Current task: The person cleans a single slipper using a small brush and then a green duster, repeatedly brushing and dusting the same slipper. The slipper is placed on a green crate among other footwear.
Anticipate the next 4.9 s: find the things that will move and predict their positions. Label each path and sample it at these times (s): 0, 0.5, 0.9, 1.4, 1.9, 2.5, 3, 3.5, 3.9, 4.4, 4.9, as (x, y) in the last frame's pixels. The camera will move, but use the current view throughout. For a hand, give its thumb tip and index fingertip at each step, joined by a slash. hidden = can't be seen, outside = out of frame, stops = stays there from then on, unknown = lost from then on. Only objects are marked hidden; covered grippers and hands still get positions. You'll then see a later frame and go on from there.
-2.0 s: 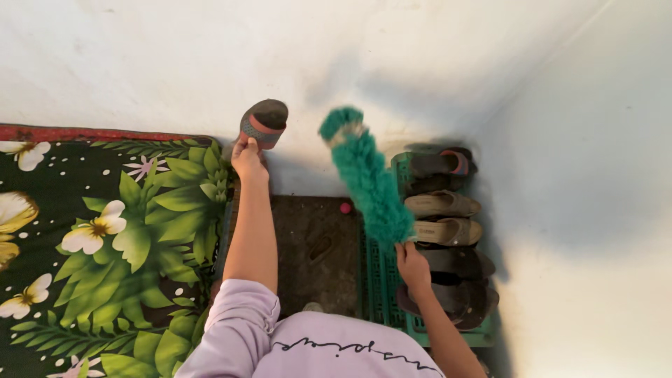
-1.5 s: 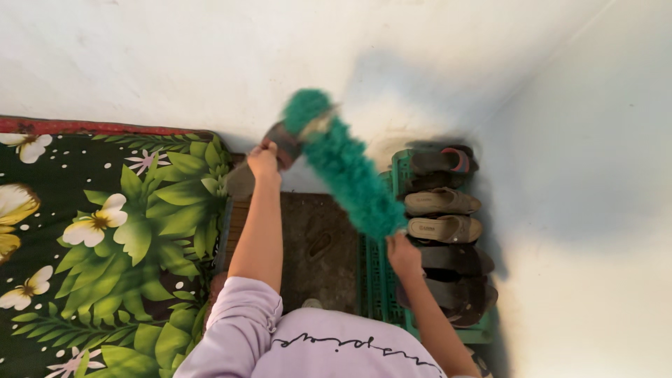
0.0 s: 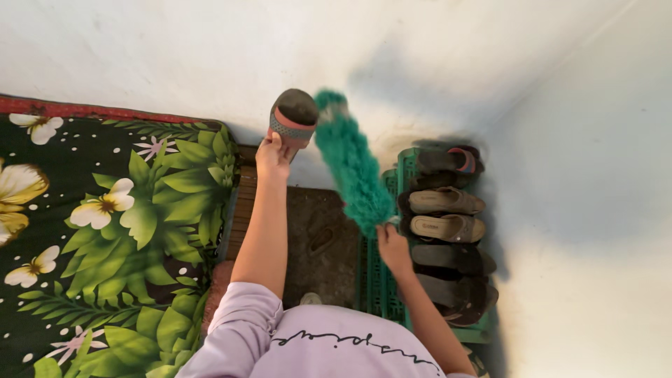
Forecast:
dark slipper with gray and pink strap: (290, 128) (289, 144) (289, 155) (260, 163) (261, 153) (295, 156) (324, 177) (330, 182) (315, 160) (311, 156) (301, 141)
fluffy green duster: (353, 168) (326, 171) (389, 151) (314, 171) (342, 142) (354, 134) (390, 142) (376, 150) (357, 145) (385, 137) (377, 165)
left hand: (275, 132)/(279, 129) (274, 144)/(276, 138) (283, 154)/(281, 151) (276, 161)/(271, 154) (277, 160)/(272, 154) (300, 169)/(301, 164) (322, 191)/(321, 187) (320, 184)/(323, 181) (311, 174)/(314, 168) (304, 167)/(308, 158) (298, 142)/(298, 134)
right hand: (380, 230)/(384, 231) (390, 242)/(397, 240) (403, 222)/(411, 222) (379, 231)/(387, 233) (385, 221)/(389, 223) (404, 211)/(410, 215) (410, 207)/(413, 208) (403, 211)/(410, 214) (406, 220)/(409, 220) (408, 216)/(410, 220) (403, 224)/(409, 225)

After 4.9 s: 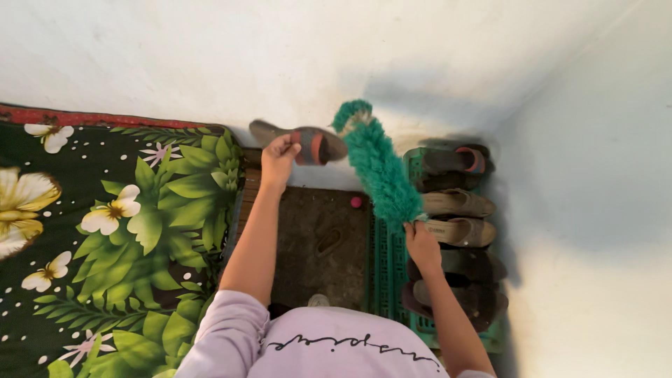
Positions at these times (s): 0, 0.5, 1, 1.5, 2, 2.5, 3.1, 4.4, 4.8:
dark slipper with gray and pink strap: (300, 144) (306, 141) (297, 141) (292, 133) (315, 154) (324, 155) (319, 175) (277, 138) (268, 135)
fluffy green duster: (378, 166) (380, 137) (404, 154) (360, 188) (381, 101) (398, 129) (395, 99) (407, 134) (348, 185)
left hand: (297, 145)/(297, 138) (298, 136)/(301, 134) (284, 146)/(284, 143) (275, 140)/(280, 134) (301, 156)/(301, 152) (311, 166)/(312, 165) (311, 186)/(300, 180) (256, 143)/(252, 146) (250, 135)/(249, 137)
right hand: (406, 226)/(412, 226) (407, 232)/(409, 233) (416, 229)/(418, 227) (387, 243)/(393, 245) (355, 201)/(373, 194) (344, 164)/(348, 173) (334, 171)/(345, 171) (432, 212)/(435, 216) (407, 235)/(412, 239)

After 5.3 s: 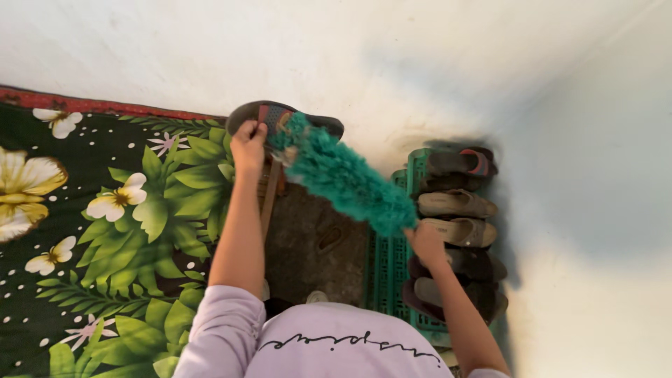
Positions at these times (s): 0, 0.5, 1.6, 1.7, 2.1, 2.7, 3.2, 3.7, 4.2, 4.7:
dark slipper with gray and pink strap: (284, 123) (284, 139) (302, 146) (302, 147) (302, 141) (295, 129) (303, 136) (281, 137) (254, 183) (237, 186)
fluffy green duster: (346, 181) (393, 153) (412, 169) (442, 146) (399, 204) (390, 222) (407, 207) (383, 216) (345, 229) (347, 160)
left hand: (264, 126)/(263, 128) (262, 138)/(262, 142) (292, 144)/(289, 145) (293, 145)/(291, 147) (290, 141)/(289, 144) (287, 132)/(287, 136) (291, 135)/(291, 140) (271, 142)/(271, 145) (243, 183)/(244, 189) (225, 187)/(226, 192)
right hand: (404, 230)/(413, 231) (419, 232)/(425, 238) (432, 250)/(442, 247) (436, 248)/(438, 246) (422, 269)/(432, 265) (421, 279)/(431, 274) (427, 268)/(427, 282) (410, 267)/(422, 262) (369, 251)/(371, 252) (371, 191)/(378, 183)

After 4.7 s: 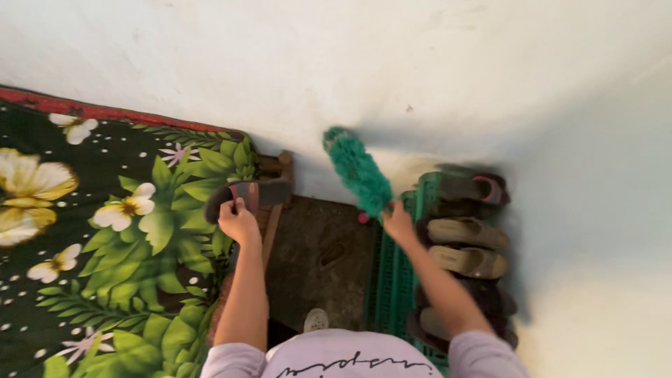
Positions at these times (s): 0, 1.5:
dark slipper with gray and pink strap: (249, 196) (280, 194)
fluffy green duster: (359, 175) (377, 185)
left hand: (237, 196)/(238, 201) (270, 191)/(269, 196)
right hand: (381, 208)/(389, 200) (393, 240)/(407, 232)

